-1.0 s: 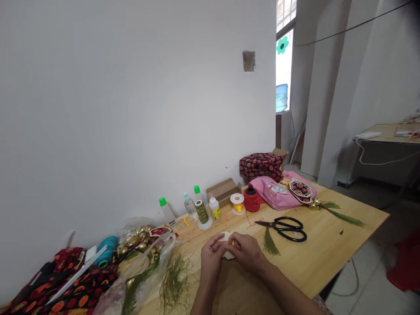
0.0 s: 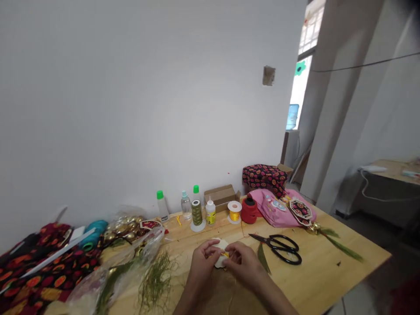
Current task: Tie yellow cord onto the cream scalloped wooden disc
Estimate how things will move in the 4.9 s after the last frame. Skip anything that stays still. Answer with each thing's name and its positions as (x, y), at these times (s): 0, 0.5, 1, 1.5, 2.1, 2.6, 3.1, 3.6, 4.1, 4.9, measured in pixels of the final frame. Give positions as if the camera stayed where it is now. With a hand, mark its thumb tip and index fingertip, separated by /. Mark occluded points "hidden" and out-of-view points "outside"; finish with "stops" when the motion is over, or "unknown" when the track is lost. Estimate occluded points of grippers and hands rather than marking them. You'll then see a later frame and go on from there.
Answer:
left hand: (224, 251)/(221, 243) (218, 252)/(219, 244) (222, 255)/(224, 253) (223, 254)/(227, 256) (226, 249)/(229, 250) (232, 256)/(235, 256) (236, 253)/(237, 254) (232, 250)/(234, 250) (225, 242)/(229, 248) (229, 250)/(230, 252)
right hand: (229, 258)/(228, 253) (225, 253)/(218, 258) (227, 251)/(224, 258) (229, 250)/(225, 253) (232, 242)/(229, 247) (229, 247)/(227, 250) (231, 242)/(228, 246) (235, 236)/(233, 240) (233, 241)/(231, 246) (233, 239)/(232, 244)

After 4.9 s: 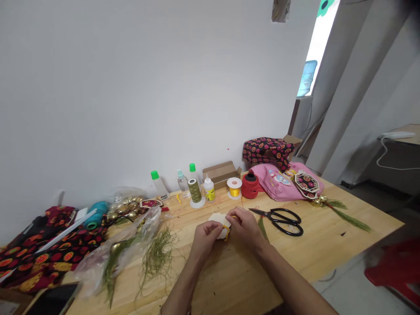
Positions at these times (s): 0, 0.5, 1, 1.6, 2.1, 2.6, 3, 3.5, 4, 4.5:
yellow cord: (227, 231) (226, 228) (231, 229) (217, 224) (218, 221) (221, 222) (220, 224) (220, 224) (226, 223) (228, 225)
left hand: (224, 226)/(226, 228) (223, 224)/(225, 226) (229, 230)/(235, 234) (213, 219)/(217, 226) (210, 218)/(213, 222) unknown
right hand: (229, 216)/(228, 220) (226, 223)/(225, 227) (227, 219)/(226, 222) (222, 225)/(218, 226) (227, 223)/(222, 221) (221, 227)/(218, 221) (222, 226)/(217, 228) (224, 224)/(221, 231) (230, 213)/(228, 218) (235, 205)/(234, 210)

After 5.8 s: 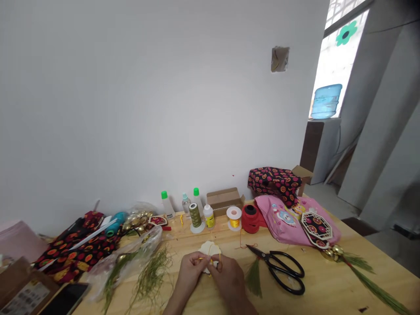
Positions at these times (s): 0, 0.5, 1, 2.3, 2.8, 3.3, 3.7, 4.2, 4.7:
left hand: (211, 256)/(212, 263) (211, 258)/(212, 262) (210, 259)/(216, 267) (211, 260)/(210, 277) (214, 260)/(214, 271) (210, 264)/(215, 267) (208, 260)/(210, 273) (205, 260)/(208, 266) (205, 259)/(207, 245)
right hand: (211, 261)/(210, 261) (213, 261)/(212, 262) (224, 239)/(220, 241) (224, 269)/(223, 274) (224, 271)/(218, 263) (208, 265)/(208, 249) (209, 265)/(210, 250) (210, 264)/(208, 264) (212, 264)/(209, 262)

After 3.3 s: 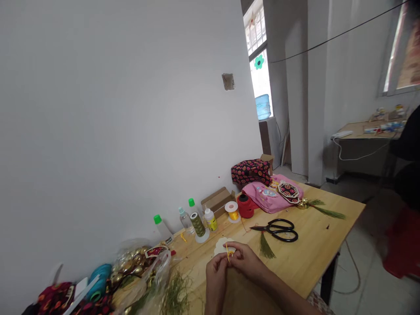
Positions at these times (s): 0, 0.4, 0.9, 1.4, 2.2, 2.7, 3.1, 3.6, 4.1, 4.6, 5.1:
cream scalloped wooden disc: (224, 249) (225, 248) (224, 248) (225, 248) (225, 249) (224, 250) (225, 250) (225, 255) (227, 257) stops
left hand: (230, 254)/(235, 256) (227, 253)/(233, 263) (225, 254)/(229, 259) (225, 253)/(220, 243) (228, 255)/(224, 243) (231, 257)/(233, 258) (238, 260)/(238, 252) (231, 255)/(233, 258) (234, 254)/(236, 259) (236, 258)/(237, 256) (234, 256)/(234, 258)
right hand: (228, 258)/(223, 247) (229, 257)/(225, 246) (230, 255)/(228, 258) (231, 254)/(228, 255) (232, 254)/(231, 257) (236, 240)/(238, 247) (239, 238)/(242, 242) (237, 247)/(239, 251) (233, 227)/(236, 231) (237, 226)/(239, 230) (237, 227)/(239, 230)

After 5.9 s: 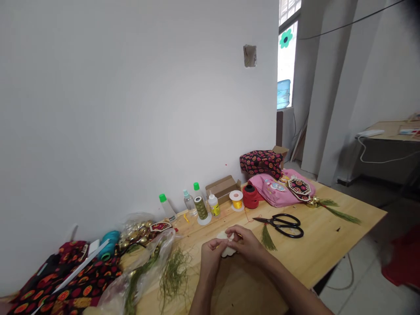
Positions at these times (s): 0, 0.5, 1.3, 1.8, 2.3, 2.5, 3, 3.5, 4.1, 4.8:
left hand: (228, 240)/(231, 243) (223, 234)/(227, 244) (224, 235)/(226, 238) (225, 237)/(228, 238) (224, 235)/(228, 241) (224, 235)/(227, 240) (224, 236)/(226, 238) (224, 237)/(227, 238) (224, 233)/(227, 242) (225, 238)/(227, 242)
right hand: (229, 244)/(226, 235) (225, 238)/(223, 236) (228, 237)/(225, 236) stops

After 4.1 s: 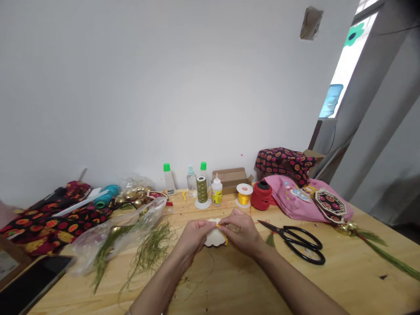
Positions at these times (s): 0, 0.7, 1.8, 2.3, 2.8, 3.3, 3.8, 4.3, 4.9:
left hand: (218, 220)/(220, 232) (219, 226)/(220, 232) (220, 231)/(220, 233) (221, 231)/(220, 232) (220, 232)/(220, 234) (220, 235)/(221, 235) (223, 233)/(226, 232) (218, 225)/(219, 228) (219, 223)/(222, 228)

